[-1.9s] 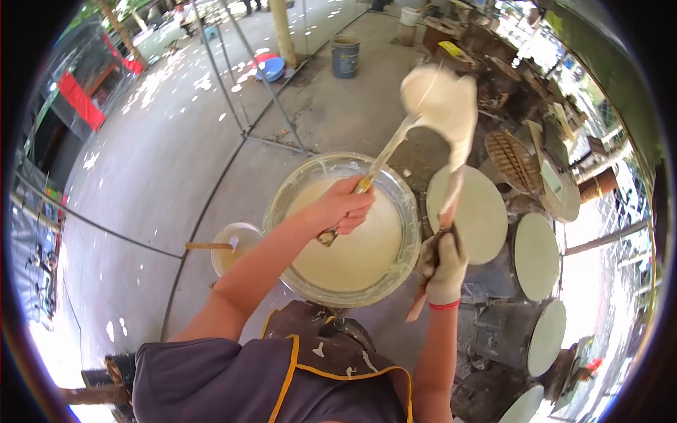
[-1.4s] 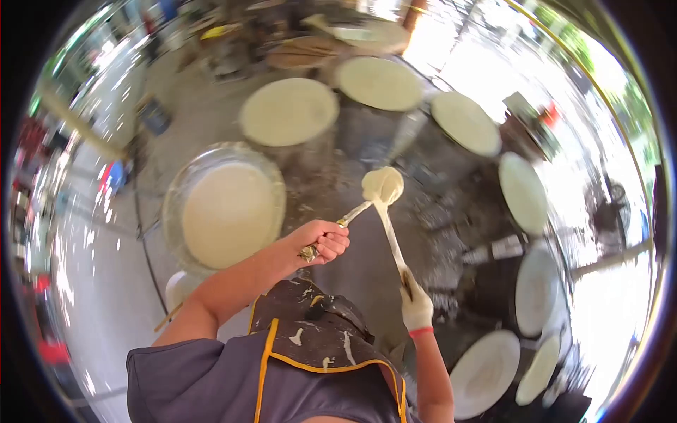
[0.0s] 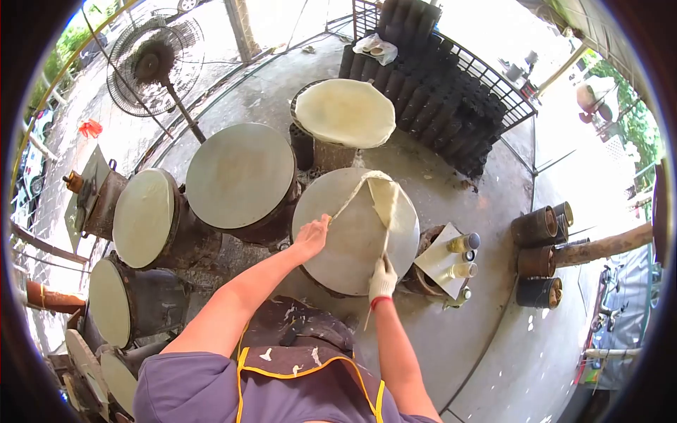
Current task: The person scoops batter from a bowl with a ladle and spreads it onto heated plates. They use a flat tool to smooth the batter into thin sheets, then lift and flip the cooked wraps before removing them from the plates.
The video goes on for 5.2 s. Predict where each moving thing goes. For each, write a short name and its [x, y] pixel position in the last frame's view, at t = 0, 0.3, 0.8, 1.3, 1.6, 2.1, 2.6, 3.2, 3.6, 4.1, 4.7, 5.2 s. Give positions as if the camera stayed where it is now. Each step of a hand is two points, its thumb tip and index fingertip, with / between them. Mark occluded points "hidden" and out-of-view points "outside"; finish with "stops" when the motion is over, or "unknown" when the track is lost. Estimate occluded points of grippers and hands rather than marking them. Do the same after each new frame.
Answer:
long-handled metal ladle: [349, 200] [330, 192] [294, 211] [278, 229] [262, 231] [269, 265] [316, 299] [313, 313] [253, 303] [189, 335] [259, 369] [330, 368]
flat wooden spreading stick: [384, 254] [375, 245] [375, 238] [368, 227] [384, 219] [362, 242] [364, 256] [368, 279] [304, 304] [326, 311] [373, 316] [401, 296]
left hand: [324, 226]/[324, 220] [301, 224]/[303, 210] [254, 243]/[267, 223] [258, 277]/[256, 260] [273, 280]/[272, 273] [289, 313]/[283, 307] [318, 357]/[311, 348] [307, 357]/[299, 346] [254, 360]/[254, 347] [207, 376]/[206, 366] [274, 400]/[274, 394] [338, 401]/[340, 394]
right hand: [381, 262]/[384, 257] [372, 254]/[374, 247] [379, 255]/[378, 249] [374, 241]/[374, 235] [391, 234]/[388, 230] [378, 248]/[376, 254] [388, 258]/[381, 259] [390, 294]/[384, 290] [304, 312]/[302, 306] [319, 315]/[318, 314] [372, 328]/[370, 324] [401, 306]/[401, 299]

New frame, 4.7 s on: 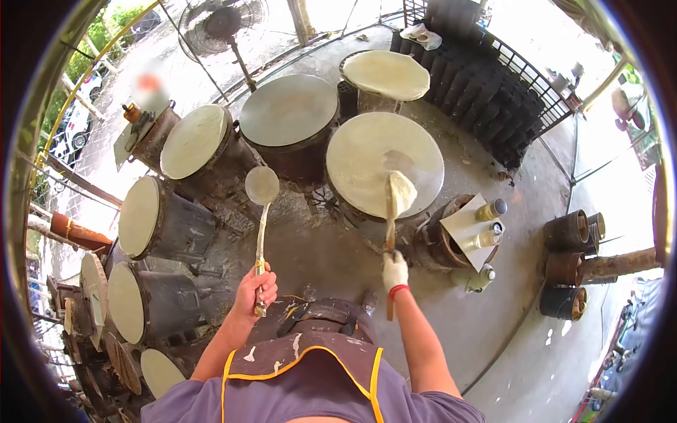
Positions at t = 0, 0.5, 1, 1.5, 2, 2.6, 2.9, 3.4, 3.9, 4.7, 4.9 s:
long-handled metal ladle: [262, 231] [332, 232] [317, 222] [317, 222] [340, 233] [369, 197] [361, 186] [283, 100] [287, 82] [257, 81] [248, 81]
flat wooden spreading stick: [390, 241] [419, 217] [431, 198] [427, 210] [412, 189] [389, 220] [410, 210] [373, 157] [311, 116] [285, 100] [294, 107]
left hand: [265, 273]/[268, 267] [330, 280]/[335, 274] [314, 267]/[315, 260] [310, 256]/[312, 253] [337, 263]/[337, 263] [378, 227]/[373, 227] [361, 222]/[363, 221] [282, 130]/[283, 129] [270, 102]/[273, 99] [235, 102]/[243, 88] [226, 103]/[234, 91]
right hand: [387, 252]/[386, 251] [418, 226]/[419, 223] [429, 201]/[432, 193] [420, 215]/[422, 210] [421, 201]/[417, 197] [393, 232]/[389, 229] [411, 219]/[410, 214] [371, 166]/[376, 161] [304, 126]/[314, 124] [283, 102]/[288, 104] [293, 109]/[298, 110]

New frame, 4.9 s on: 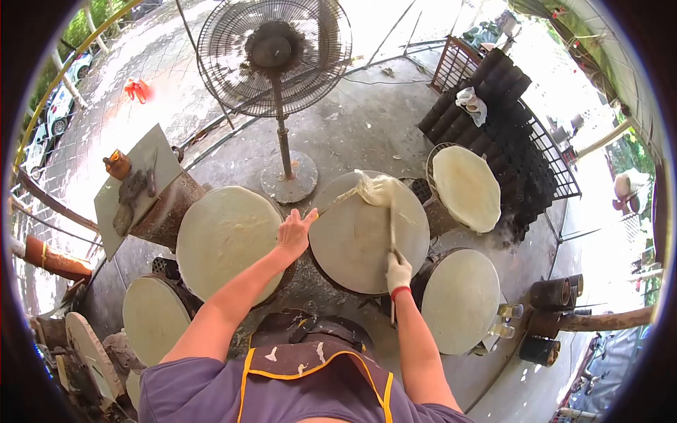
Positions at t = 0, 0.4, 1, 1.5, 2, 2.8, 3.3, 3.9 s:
long-handled metal ladle: [340, 200] [317, 209] [284, 236] [258, 290] [273, 323] [225, 347] [208, 354] [274, 374]
flat wooden spreading stick: [392, 245] [386, 237] [407, 232] [396, 223] [399, 254] [316, 306] [342, 309] [381, 320]
left hand: [302, 229]/[314, 210] [278, 244]/[291, 226] [287, 285]/[282, 272] [290, 329]/[283, 319] [304, 356]/[298, 346] [238, 382]/[239, 371] [221, 388]/[221, 382] [286, 400]/[287, 396]
right hand: [395, 254]/[396, 249] [386, 244]/[385, 238] [404, 241]/[400, 239] [399, 227]/[395, 232] [406, 249]/[403, 255] [317, 310]/[312, 306] [337, 311]/[334, 309] [377, 327]/[376, 324]

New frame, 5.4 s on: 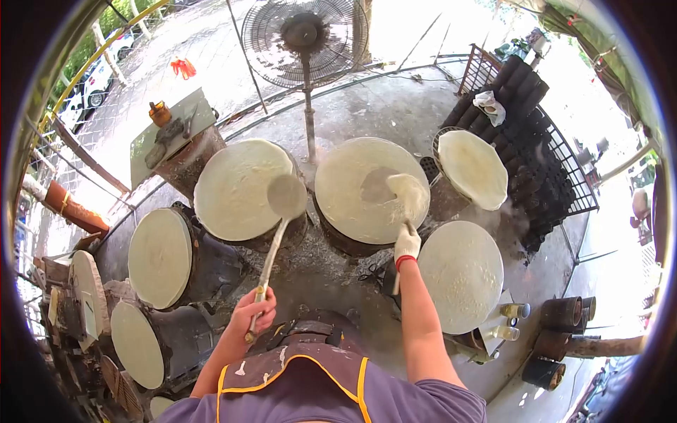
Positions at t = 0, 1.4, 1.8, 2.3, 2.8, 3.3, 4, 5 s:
long-handled metal ladle: [274, 247] [310, 264] [337, 232] [346, 233] [244, 284] [128, 313] [111, 317] [134, 275]
flat wooden spreading stick: [407, 228] [397, 225] [401, 241] [410, 244] [366, 268] [178, 213] [163, 192] [280, 178]
thin round wrap: [160, 258] [160, 258] [160, 258] [160, 258] [160, 258] [160, 258] [146, 234] [230, 186]
left hand: [267, 303]/[270, 294] [310, 292]/[313, 294] [344, 258]/[339, 261] [344, 267]/[347, 271] [252, 303]/[258, 305] [139, 326]/[140, 324] [120, 331]/[120, 328] [139, 294]/[142, 292]
right hand: [404, 225]/[406, 219] [403, 234]/[399, 232] [410, 253]/[405, 250] [409, 252]/[407, 246] [368, 273]/[365, 266] [173, 220]/[182, 219] [159, 208]/[163, 207] [268, 175]/[275, 172]

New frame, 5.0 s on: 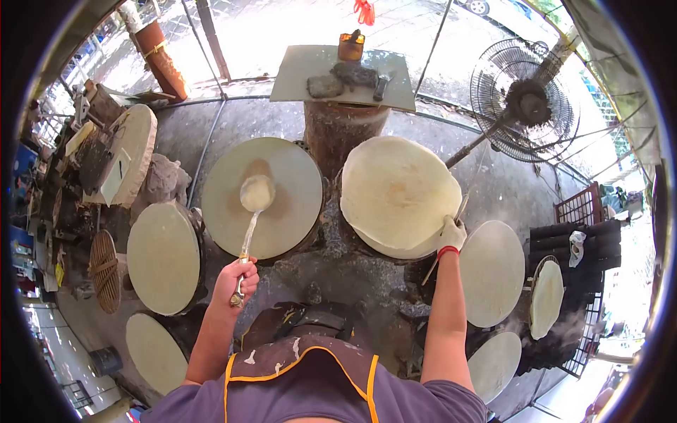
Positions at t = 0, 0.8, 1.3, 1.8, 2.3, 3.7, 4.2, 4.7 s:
long-handled metal ladle: [250, 233] [289, 263] [438, 297] [439, 317] outside hidden outside [402, 273]
flat wooden spreading stick: [453, 227] [522, 246] [585, 298] [545, 287] [350, 324] outside [251, 389] [403, 280]
thin round wrap: [400, 191] [450, 221] [587, 273] [544, 299] stops
thin round wrap: [401, 203] [456, 233] [594, 285] hidden hidden hidden hidden hidden
left hand: [248, 263]/[253, 261] [296, 291]/[296, 287] [429, 321]/[431, 318] [436, 340]/[435, 338] outside unknown
right hand: [447, 217]/[451, 217] [509, 245]/[505, 236] [587, 292]/[587, 292] [543, 299]/[545, 296] [368, 337]/[357, 322] outside [270, 394]/[255, 384] [416, 302]/[415, 286]

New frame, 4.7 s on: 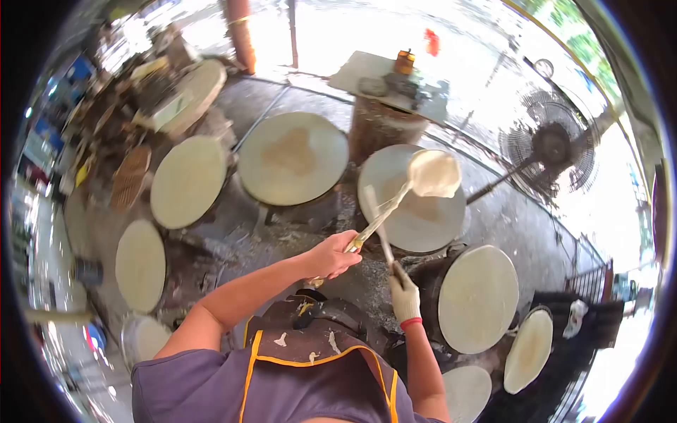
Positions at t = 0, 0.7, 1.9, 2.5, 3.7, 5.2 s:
long-handled metal ladle: [382, 215] [426, 174] [376, 151] [356, 140] [356, 220] [240, 179]
flat wooden spreading stick: [388, 254] [429, 226] [429, 208] [439, 211] [446, 209] [361, 239]
left hand: [361, 258]/[357, 254] [398, 180]/[400, 176] [332, 156]/[351, 148] [337, 167]/[338, 163] [329, 260]/[329, 246] [225, 216]/[234, 208]
right hand: [394, 278]/[398, 265] [425, 233]/[426, 234] [426, 212]/[429, 212] [437, 213]/[436, 213] [442, 211]/[437, 211] [354, 234]/[353, 237]

